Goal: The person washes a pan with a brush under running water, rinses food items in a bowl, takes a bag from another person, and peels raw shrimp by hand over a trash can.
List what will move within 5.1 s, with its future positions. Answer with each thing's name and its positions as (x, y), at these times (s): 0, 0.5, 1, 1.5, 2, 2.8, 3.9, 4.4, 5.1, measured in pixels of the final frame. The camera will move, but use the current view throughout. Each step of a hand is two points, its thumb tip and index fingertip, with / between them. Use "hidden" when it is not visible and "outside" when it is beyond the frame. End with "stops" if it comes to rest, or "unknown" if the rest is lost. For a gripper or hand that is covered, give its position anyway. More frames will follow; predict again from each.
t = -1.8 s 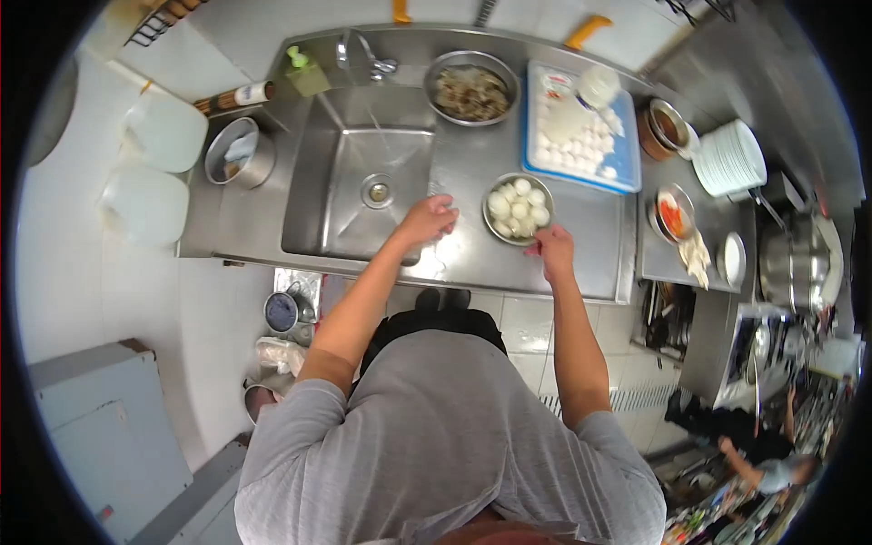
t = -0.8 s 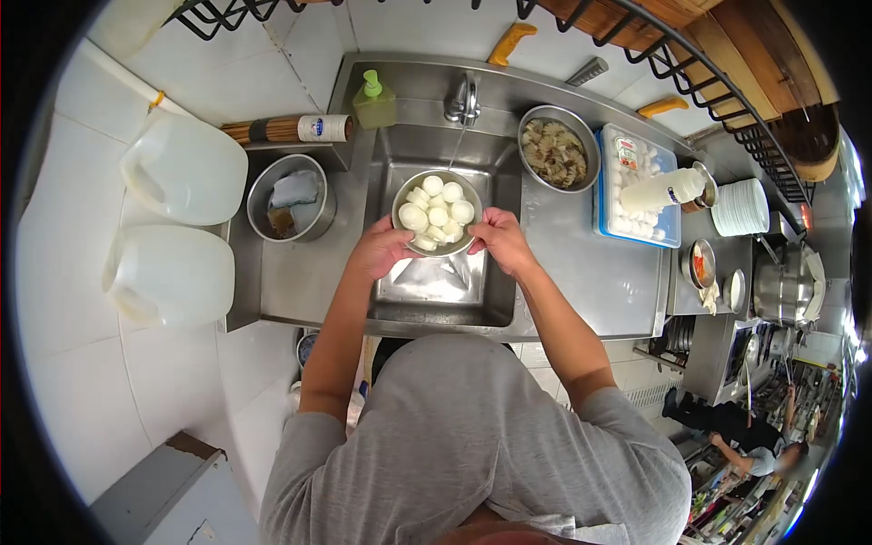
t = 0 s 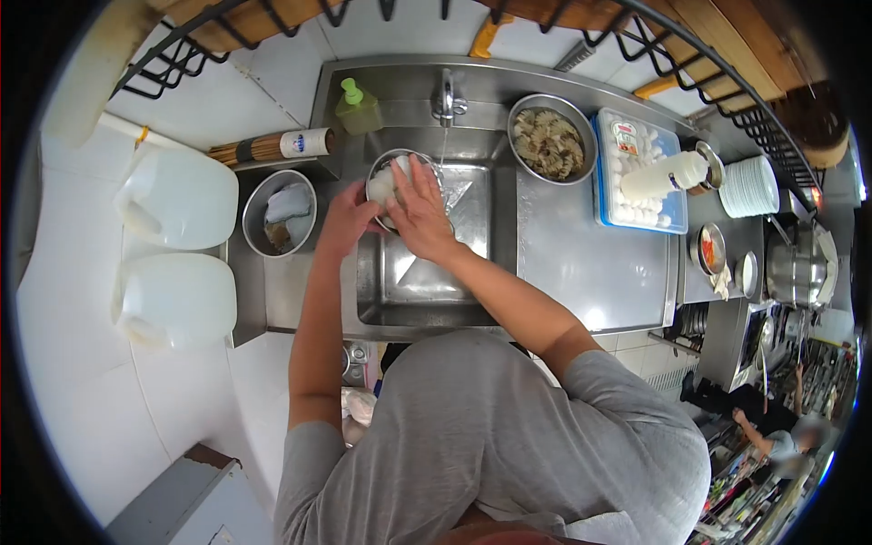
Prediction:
small steel bowl of white round food: (403, 191) (410, 189) (409, 204) (413, 201) (451, 197) (432, 203) (431, 203) (439, 199) (441, 187)
left hand: (379, 206)/(384, 187) (405, 190)/(390, 176) (380, 225)/(388, 207) (390, 220)/(397, 203) (429, 202)/(432, 191) (409, 220)/(416, 205) (406, 221)/(415, 206) (413, 216)/(420, 201) (431, 184)/(428, 179)
right hand: (391, 204)/(397, 165) (400, 200)/(414, 166) (461, 103)/(462, 115) (448, 132)/(443, 126) (425, 160)/(421, 164) (436, 153)/(431, 152) (458, 151)/(452, 152) (459, 166)/(457, 162) (429, 187)/(442, 164)

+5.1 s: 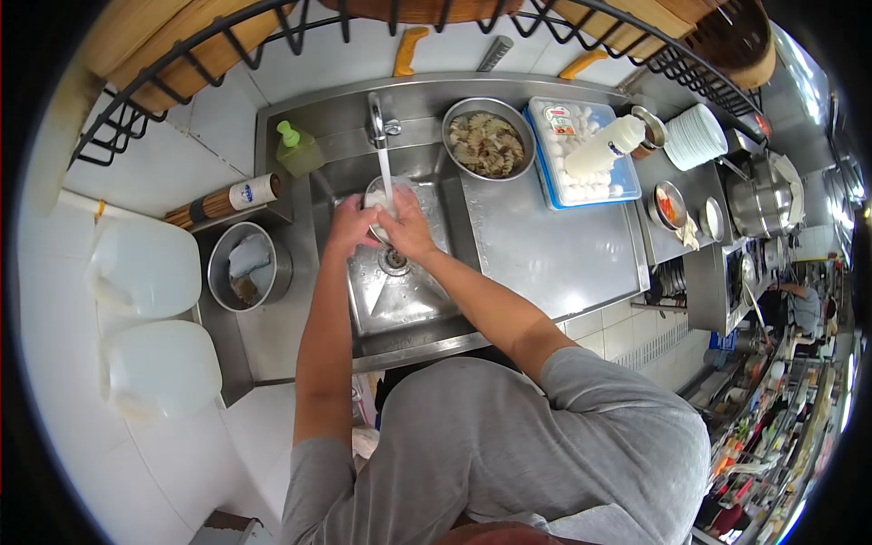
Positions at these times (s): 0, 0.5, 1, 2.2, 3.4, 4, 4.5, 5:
small steel bowl of white round food: (390, 208) (392, 202) (385, 215) (385, 222) (393, 207) (393, 220) (391, 223) (404, 220)
left hand: (379, 208)/(375, 204) (397, 192)/(383, 186) (369, 234)/(372, 219) (368, 244)/(371, 231) (393, 205)/(382, 189) (376, 240)/(377, 226) (371, 240)/(376, 227) (366, 209)/(375, 209)
right hand: (377, 211)/(386, 186) (394, 189)/(398, 174) (374, 188)/(375, 188) (377, 178)/(374, 179) (388, 201)/(393, 186) (376, 183)/(374, 182) (422, 227)/(432, 227) (436, 226)/(443, 230)

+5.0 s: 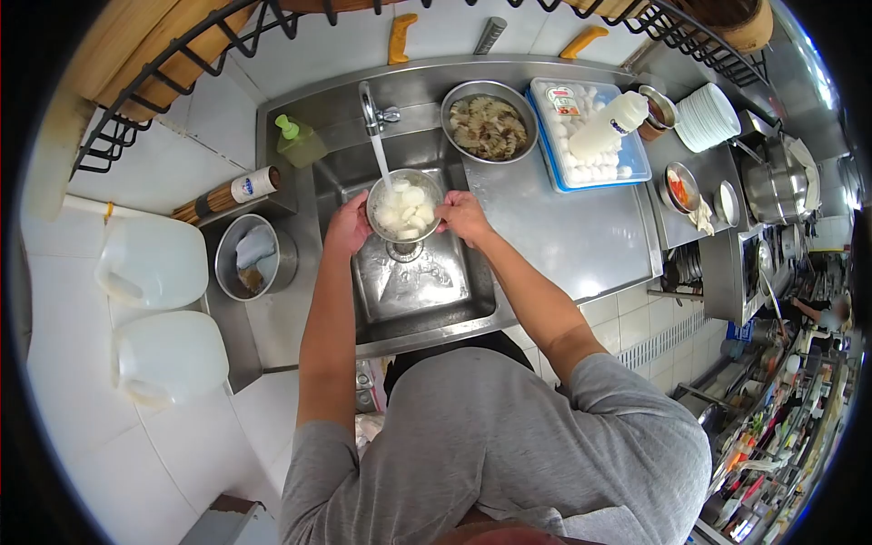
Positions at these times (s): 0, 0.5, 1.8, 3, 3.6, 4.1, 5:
small steel bowl of white round food: (405, 206) (480, 210) (631, 160) stops
large steel bowl: (489, 121) (489, 121) (471, 138) (369, 255) (378, 229) (407, 220) (577, 232)
pile of raw shrimp: (486, 127) (486, 127) (476, 138) (377, 258) (373, 230) (438, 223) (551, 214)
left hand: (366, 196)/(376, 196) (404, 177)/(409, 178) (411, 173)/(408, 178) (348, 297)/(347, 274) (352, 253)/(349, 228) (384, 227)/(369, 182) (573, 215)/(569, 193)
right hand: (436, 211)/(443, 214) (515, 226)/(521, 232) (499, 167)/(499, 165) (396, 100)/(394, 123) (354, 248)/(371, 199) (372, 225)/(407, 189) (545, 233)/(582, 211)

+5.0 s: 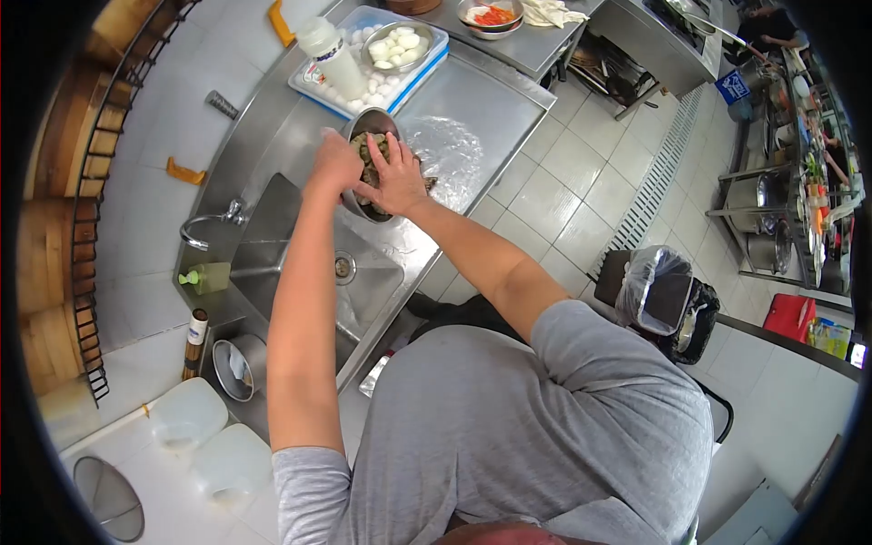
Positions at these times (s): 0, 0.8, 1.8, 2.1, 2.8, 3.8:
large steel bowl: (371, 163) (301, 171) (454, 125) (454, 125) (313, 161) (475, 82)
pile of raw shrimp: (371, 161) (400, 180) stops
gray trash can with clear liner: (655, 289) (655, 289) (663, 289) (641, 262) (533, 207) (533, 207)
left hand: (347, 159)/(334, 145) (264, 185)/(265, 172) (388, 261)/(355, 251) (420, 222)/(384, 209) (330, 188)/(323, 191) (434, 165)/(437, 136)
right hand: (358, 188)/(372, 139) (471, 199)/(484, 175) (637, 299)/(632, 295) (616, 288)/(611, 286) (566, 248)/(563, 256) (601, 262)/(605, 266)

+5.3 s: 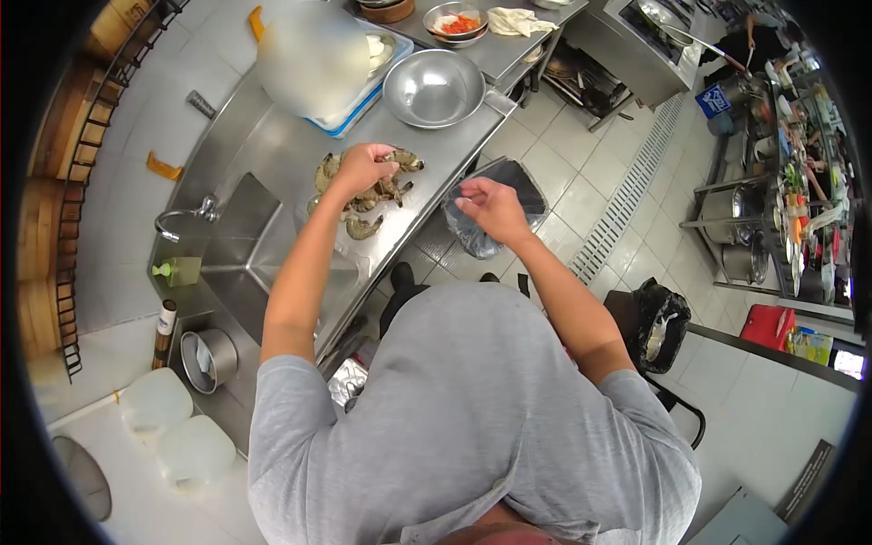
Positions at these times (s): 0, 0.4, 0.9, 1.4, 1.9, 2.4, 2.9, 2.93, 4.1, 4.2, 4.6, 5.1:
raw shrimp: (402, 159) (443, 173) (477, 195) (490, 193) (507, 178) (515, 162) (529, 167) (529, 166) (522, 173) (521, 173) (527, 177) (538, 196)
left hand: (394, 168)/(393, 151) (429, 176)/(438, 151) (469, 189)/(460, 195) (487, 188)/(478, 193) (498, 170)/(497, 170) (500, 154)/(502, 156) (513, 152)/(517, 157) (512, 152)/(515, 157) (514, 165)/(512, 168) (513, 165)/(512, 168) (519, 179)/(515, 179) (532, 189)/(527, 187)
right hand: (460, 201)/(466, 188) (440, 190)/(442, 165) (482, 206)/(487, 195) (496, 194)/(503, 194) (515, 193)/(513, 195) (527, 188)/(538, 168) (533, 196)/(553, 189) (533, 195)/(554, 190) (519, 195)/(525, 185) (520, 197)/(526, 178) (523, 192)/(531, 191) (537, 206)/(545, 224)

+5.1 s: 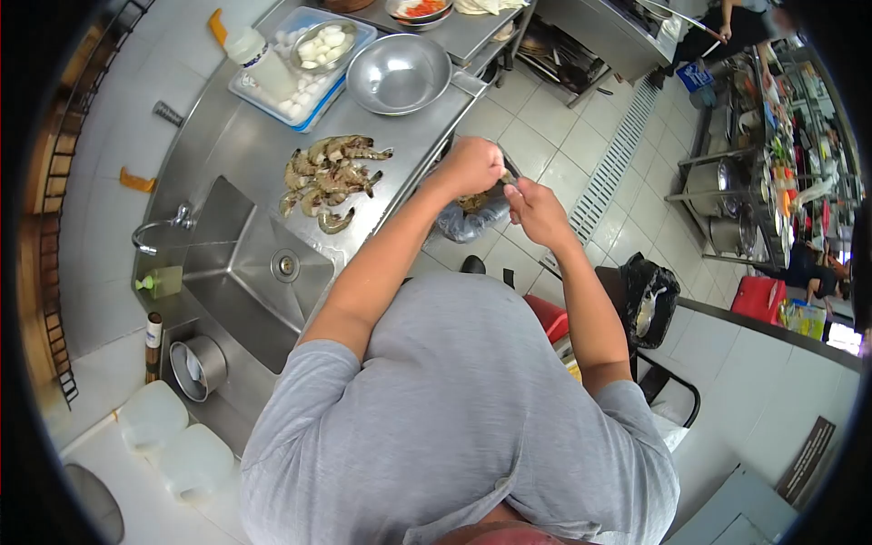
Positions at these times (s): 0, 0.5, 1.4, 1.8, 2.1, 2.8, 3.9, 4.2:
raw shrimp: (508, 177) (506, 178) (517, 173) (523, 184) (520, 171) (391, 69) stops
raw shrimp: hidden hidden hidden hidden hidden (378, 150) (384, 159) (438, 155)
left hand: (501, 170)/(496, 168) (503, 170)/(503, 172) (515, 168)/(512, 176) (490, 164)/(482, 166) (485, 167)/(470, 160) (363, 149)/(367, 143) (379, 170)/(384, 152) (421, 161)/(418, 171)
right hand: (507, 188)/(518, 206) (508, 193)/(522, 206) (528, 178)/(527, 200) (527, 181)/(527, 204) (518, 169)/(514, 177) (429, 141)/(435, 137) (387, 165)/(385, 155) (436, 163)/(430, 155)

